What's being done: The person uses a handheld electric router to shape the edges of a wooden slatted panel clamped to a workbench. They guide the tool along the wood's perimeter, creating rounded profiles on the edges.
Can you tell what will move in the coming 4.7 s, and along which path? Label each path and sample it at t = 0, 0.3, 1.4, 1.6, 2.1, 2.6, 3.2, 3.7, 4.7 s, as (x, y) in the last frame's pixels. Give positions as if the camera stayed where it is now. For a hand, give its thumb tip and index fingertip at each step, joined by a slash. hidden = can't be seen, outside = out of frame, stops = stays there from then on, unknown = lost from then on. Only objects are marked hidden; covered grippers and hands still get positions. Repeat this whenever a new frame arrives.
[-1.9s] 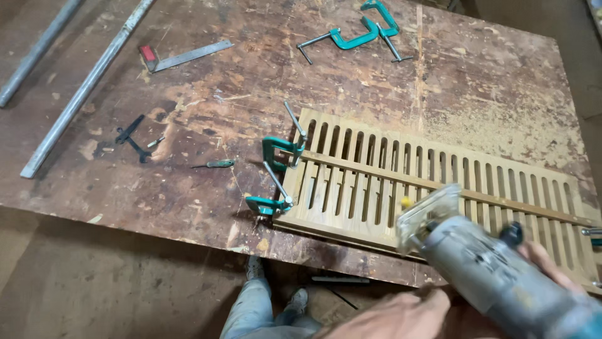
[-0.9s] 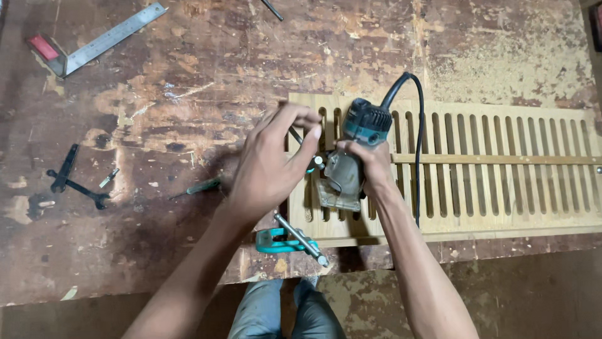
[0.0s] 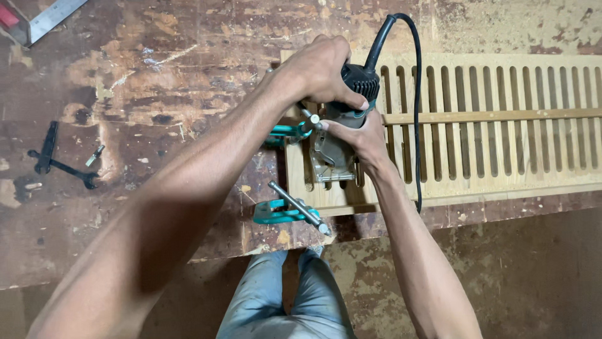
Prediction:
teal and black handheld electric router: (346, 115) (340, 113) (345, 113) (344, 112) (345, 111) (343, 113) (343, 113) (345, 114) (348, 135)
left hand: (366, 109)/(340, 79) (358, 101)/(334, 71) (342, 61)/(342, 72) (343, 62)/(340, 76) (341, 57)/(333, 71) (339, 58)/(322, 70) (341, 55)/(339, 60) (264, 174)/(257, 181) (321, 191)/(303, 166)
right hand: (322, 121)/(334, 105) (321, 121)/(328, 113) (321, 114)/(334, 103) (320, 113)/(335, 103) (318, 112)/(327, 107) (318, 112)/(328, 110) (319, 113)/(328, 110) (314, 116)/(329, 115) (318, 140)/(324, 135)

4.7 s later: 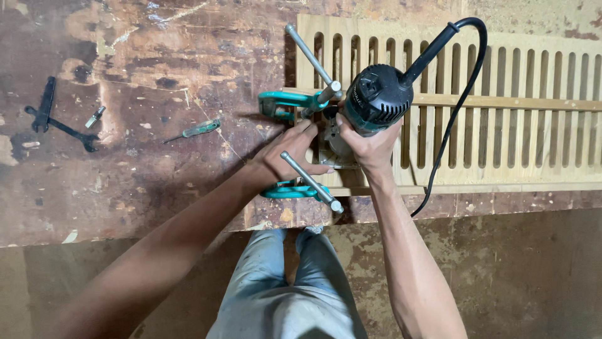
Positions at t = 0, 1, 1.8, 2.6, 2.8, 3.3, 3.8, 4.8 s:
teal and black handheld electric router: (369, 108) (366, 120) (367, 135) (367, 136) (367, 137) (366, 134) (369, 132) (372, 116)
left hand: (331, 169)/(314, 141) (328, 173)/(318, 131) (323, 172)/(319, 124) (315, 171)/(319, 123) (317, 169)/(319, 121) (322, 160)/(320, 123) (318, 161)/(315, 143) (317, 149)/(304, 144)
right hand: (335, 112)/(342, 107) (326, 124)/(342, 116) (330, 139)/(344, 122) (325, 138)/(343, 120) (326, 137)/(343, 119) (328, 131)/(346, 115) (329, 127)/(344, 112) (344, 122)/(362, 108)

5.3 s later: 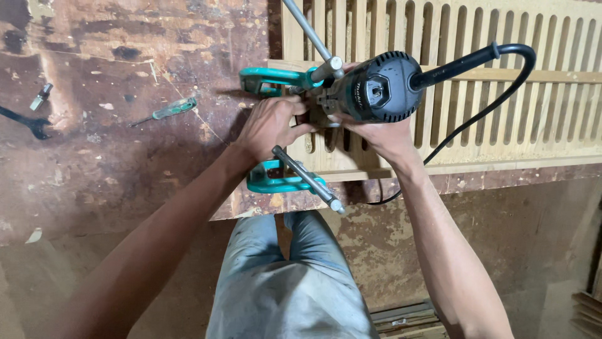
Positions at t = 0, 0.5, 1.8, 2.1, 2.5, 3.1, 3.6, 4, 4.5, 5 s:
teal and black handheld electric router: (371, 90) (369, 96) (367, 109) (366, 101) (365, 105) (363, 123) (367, 129) (367, 144) (368, 148) (366, 156)
left hand: (312, 131)/(297, 124) (305, 130)/(293, 134) (224, 182)/(232, 179) (352, 206)/(370, 186) (328, 213)/(330, 189) (323, 198)/(301, 135) (329, 188)/(313, 118) (330, 185)/(318, 116) (330, 187)/(319, 119) (323, 190)/(318, 126)
right hand: (339, 104)/(363, 79) (314, 111)/(340, 77) (322, 122)/(345, 98) (320, 124)/(344, 95) (317, 130)/(343, 102) (319, 143)/(340, 119) (329, 150)/(344, 125) (330, 157)/(342, 138) (329, 158)/(342, 139) (324, 165)/(345, 137)

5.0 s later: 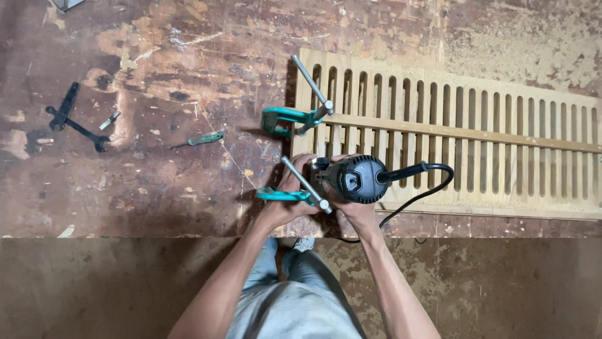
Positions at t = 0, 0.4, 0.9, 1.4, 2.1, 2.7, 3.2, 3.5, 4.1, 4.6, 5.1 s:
teal and black handheld electric router: (353, 179) (351, 180) (349, 173) (351, 160) (355, 135) (357, 132) (357, 152) (356, 166) (355, 161) stops
left hand: (318, 210)/(317, 156) (319, 208)/(313, 158) (320, 206)/(298, 142) (323, 204)/(307, 141) (328, 204)/(309, 143) (326, 210)/(314, 148) (326, 208)/(312, 167) (321, 208)/(305, 178) (329, 229)/(336, 210) (319, 209)/(309, 203) (304, 255)/(305, 232)
right hand: (319, 185)/(336, 163) (310, 187)/(334, 164) (316, 173)/(332, 157) (314, 166)/(337, 143) (312, 145)/(335, 128) (321, 136)/(339, 119) (323, 153)/(338, 140) (323, 165)/(338, 151) (326, 160)/(349, 139) (326, 154)/(349, 133) (327, 158)/(352, 138)

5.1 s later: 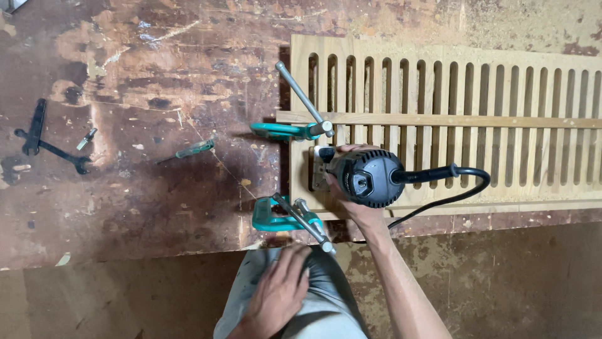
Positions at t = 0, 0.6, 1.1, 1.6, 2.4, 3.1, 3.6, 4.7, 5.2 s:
teal and black handheld electric router: (363, 176) (360, 203) (355, 207) (353, 198) (362, 149) (376, 145) (367, 151) (363, 163) hidden
left hand: (309, 274)/(309, 249) (318, 235)/(296, 194) (303, 204)/(303, 178) (305, 198)/(303, 173) (321, 185)/(310, 157) (342, 216)/(307, 157) (331, 216)/(305, 165) (314, 219)/(310, 176) (325, 215)/(313, 173)
right hand: (328, 175)/(355, 150) (326, 203)/(354, 180) (320, 200)/(346, 177) (318, 190)/(346, 167) (327, 146)/(348, 120) (327, 152)/(355, 131) (328, 154)/(344, 140) (325, 164)/(339, 146) unknown

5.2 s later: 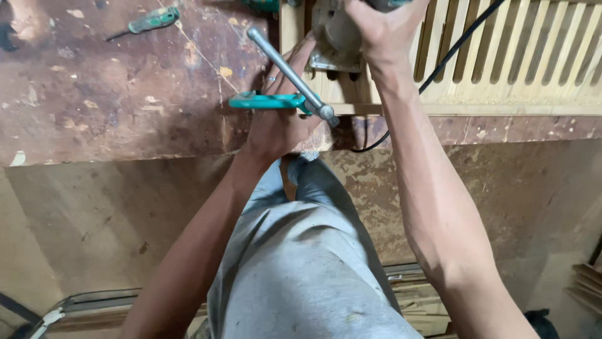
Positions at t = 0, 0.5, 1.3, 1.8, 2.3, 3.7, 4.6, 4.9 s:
teal and black handheld electric router: hidden hidden outside outside outside (405, 29) (398, 27) (398, 29)
left hand: (324, 108)/(311, 41) (331, 106)/(314, 36) (286, 172)/(298, 189) (357, 109)/(332, 56) (346, 73)/(334, 38) (325, 94)/(328, 68) (331, 88)/(328, 66) (340, 97)/(329, 66)

